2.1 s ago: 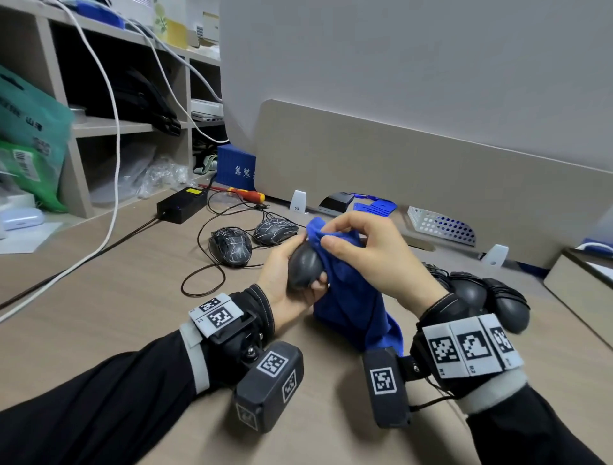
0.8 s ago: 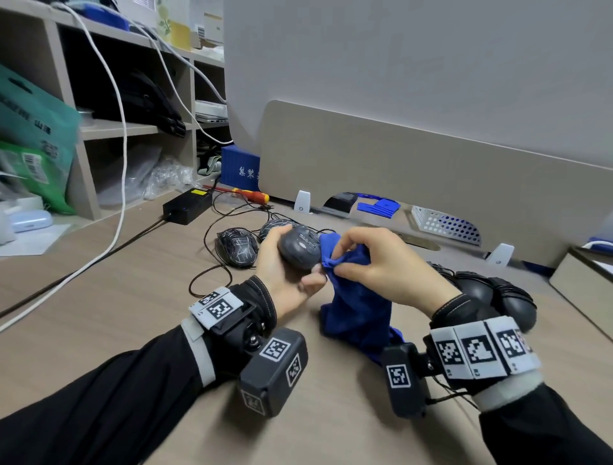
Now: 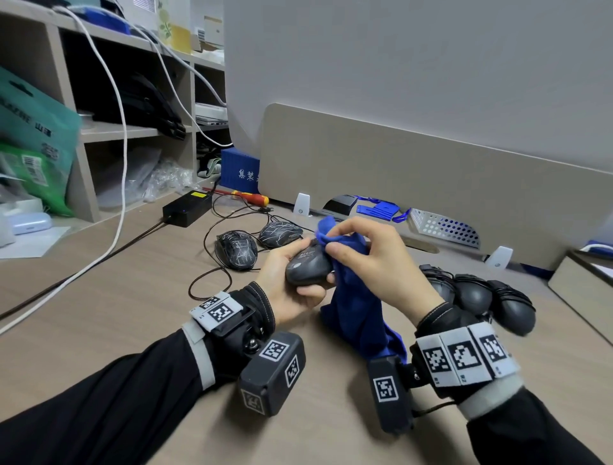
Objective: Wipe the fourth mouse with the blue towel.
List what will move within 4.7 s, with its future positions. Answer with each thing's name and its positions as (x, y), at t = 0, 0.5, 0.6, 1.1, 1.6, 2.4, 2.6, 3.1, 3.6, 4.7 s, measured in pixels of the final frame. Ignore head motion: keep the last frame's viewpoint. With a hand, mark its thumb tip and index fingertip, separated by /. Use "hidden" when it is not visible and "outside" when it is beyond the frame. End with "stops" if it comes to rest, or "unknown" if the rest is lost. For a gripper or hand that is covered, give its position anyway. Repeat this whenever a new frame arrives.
dark gray wired mouse: (308, 267) (307, 260) (301, 262) (309, 268) (326, 267) (326, 281) (327, 277) (327, 277) (307, 291) (309, 272)
blue towel: (355, 299) (356, 299) (352, 300) (358, 299) (377, 286) (369, 291) (365, 296) (365, 304) (348, 316) (350, 319)
left hand: (315, 242)/(330, 252) (310, 242)/(331, 250) (309, 243)/(325, 251) (318, 244)/(331, 254) (320, 241)/(348, 256) (336, 236)/(363, 252) (326, 233)/(349, 255) (322, 240)/(342, 260) (314, 262)/(331, 268) (303, 245)/(332, 269)
right hand: (328, 245)/(329, 242) (334, 251)/(335, 247) (324, 258)/(323, 255) (328, 247)/(328, 245) (371, 222)/(370, 218) (361, 236)/(361, 232) (339, 248)/(332, 238) (342, 252)/(342, 250) (312, 279)/(317, 278) (313, 288)/(321, 284)

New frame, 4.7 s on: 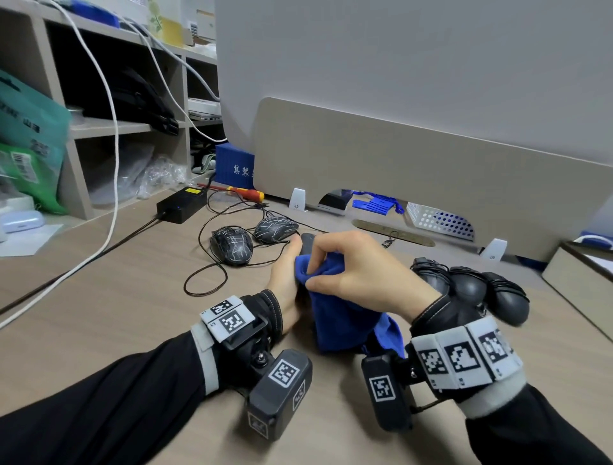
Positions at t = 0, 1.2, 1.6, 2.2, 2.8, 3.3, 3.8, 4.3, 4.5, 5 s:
dark gray wired mouse: (305, 267) (326, 279) (329, 275) (327, 282) (322, 277) (310, 280) (307, 275) (304, 270) (312, 261) (312, 261)
blue towel: (345, 312) (363, 297) (369, 297) (363, 291) (357, 291) (343, 294) (332, 308) (338, 302) stops
left hand: (298, 239)/(327, 263) (329, 238)/(350, 253) (327, 236)/(349, 255) (332, 237)/(356, 251) (330, 231)/(353, 248) (327, 243)/(349, 252) (337, 255)/(339, 261) (320, 232)/(354, 248) (322, 231)/(359, 247) (321, 230)/(357, 243)
right hand: (308, 282)/(316, 277) (334, 240)/(337, 240) (341, 238)/(350, 236) (339, 241)/(336, 231) (348, 226)/(366, 244) (318, 254)/(331, 246) (311, 276)/(319, 237) (326, 255)/(326, 226) (350, 228)/(353, 241) (349, 228)/(344, 230)

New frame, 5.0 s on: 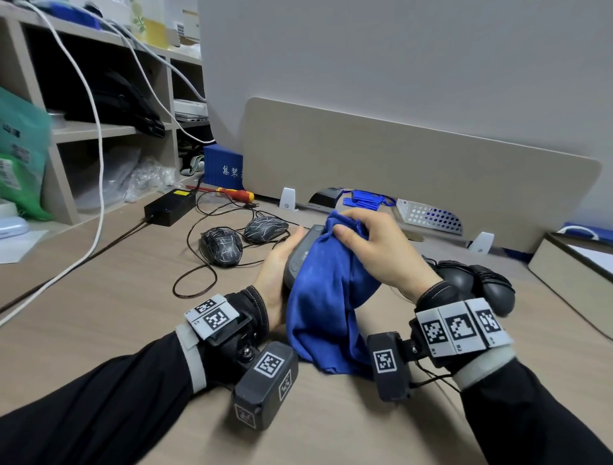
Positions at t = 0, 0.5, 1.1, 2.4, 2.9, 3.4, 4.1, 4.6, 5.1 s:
dark gray wired mouse: (300, 259) (307, 256) (308, 253) (308, 262) (291, 268) (303, 287) (313, 272) (312, 289) (310, 279)
blue towel: (329, 297) (357, 298) (350, 286) (346, 297) (331, 293) (328, 284) (344, 299) stops
left hand: (308, 229)/(344, 240) (305, 229)/(321, 242) (307, 227)/(331, 252) (330, 249)/(335, 265) (307, 237)/(325, 242) (309, 258)/(318, 256) (313, 230)/(338, 250) (323, 233)/(343, 246) (322, 236)/(343, 254)
right hand: (336, 226)/(331, 228) (346, 222)/(355, 231) (349, 218)/(354, 197) (328, 236)/(312, 218) (317, 253)/(302, 245) (318, 238)/(311, 236) (318, 234)/(312, 238) (307, 260)/(313, 236) (312, 236)/(330, 235)

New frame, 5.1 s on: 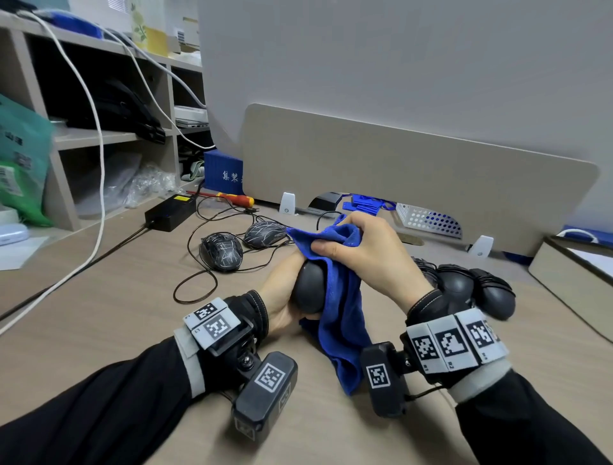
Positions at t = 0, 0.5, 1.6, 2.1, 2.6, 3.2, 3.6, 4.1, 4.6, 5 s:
dark gray wired mouse: (310, 284) (311, 285) (291, 275) (291, 264) (310, 264) (323, 274) (315, 271) (328, 261) (326, 257) (320, 269)
blue towel: (341, 302) (341, 303) (330, 306) (330, 308) (348, 304) (363, 292) (359, 295) (364, 288) (363, 293) (355, 306)
left hand: (322, 241)/(343, 259) (322, 243)/(339, 256) (320, 242)/(335, 245) (315, 247)/(333, 248) (317, 247)/(334, 257) (337, 236)/(351, 260) (317, 222)/(350, 257) (353, 287)/(337, 222) (354, 286)/(328, 217) (344, 301)/(340, 231)
right hand: (312, 241)/(330, 240) (313, 249)/(334, 239) (293, 266)/(299, 248) (295, 275)/(305, 248) (332, 235)/(326, 244) (354, 224)/(349, 226) (349, 235)/(344, 228) (365, 213)/(349, 213) (354, 231)/(344, 225) (327, 248)/(327, 257)

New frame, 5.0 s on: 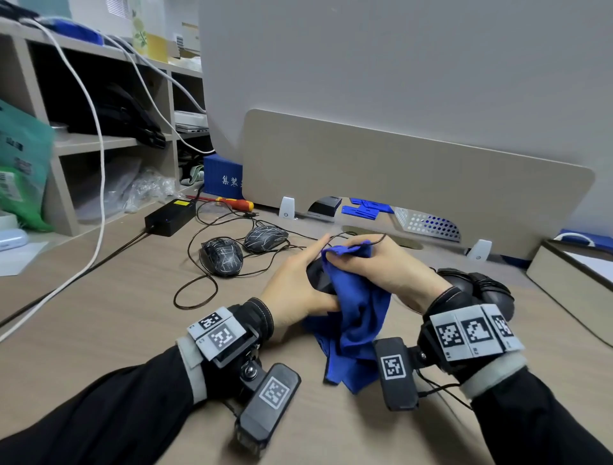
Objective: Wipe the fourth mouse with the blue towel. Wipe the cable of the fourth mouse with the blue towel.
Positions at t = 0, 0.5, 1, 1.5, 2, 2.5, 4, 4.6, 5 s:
dark gray wired mouse: (321, 274) (323, 269) (322, 264) (341, 285) (333, 281) hidden (237, 286) stops
blue towel: (356, 312) (356, 304) (365, 293) (363, 306) (377, 305) (366, 308) (356, 309) (387, 304) (376, 304)
left hand: (345, 306)/(341, 236) (338, 298)/(341, 266) (350, 293)/(335, 256) (361, 311)/(366, 285) (332, 300)/(318, 294) (336, 301)/(335, 297) (335, 267)/(333, 279) (341, 277)/(333, 287) (366, 266)/(361, 294)
right hand: (328, 253)/(328, 262) (338, 233)/(347, 254) (371, 220)/(359, 224) (364, 263)/(361, 247) (409, 248)/(413, 238) (380, 260)/(381, 252) (355, 278)/(345, 270) (421, 252)/(418, 247) (395, 262)/(389, 252)

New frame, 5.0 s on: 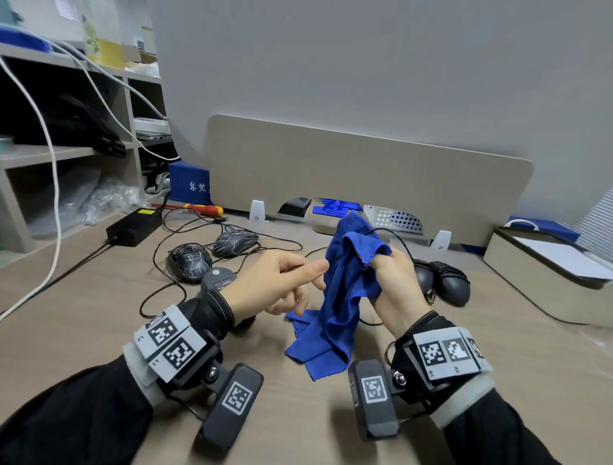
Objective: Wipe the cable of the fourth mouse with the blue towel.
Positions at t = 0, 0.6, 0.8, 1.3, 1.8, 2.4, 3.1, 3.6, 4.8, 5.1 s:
blue towel: (341, 297) (328, 294) (323, 299) (346, 291) (326, 303) (348, 294) (327, 302) (347, 296) (365, 294) (347, 295)
left hand: (325, 260)/(324, 288) (310, 273)/(307, 281) (306, 273)/(302, 280) (295, 278)/(290, 284) (304, 262)/(296, 273) (288, 259)/(288, 263) (309, 267)/(303, 276) (291, 265)/(293, 264) (302, 295)/(290, 307) (315, 277)/(318, 275)
right hand: (357, 256)/(351, 247) (334, 257)/(327, 252) (318, 263)/(319, 266) (369, 244)/(366, 236) (323, 262)/(319, 259) (369, 242)/(368, 240) (333, 262)/(332, 260) (371, 240)/(365, 240) (394, 229)/(393, 238) (360, 238)/(355, 237)

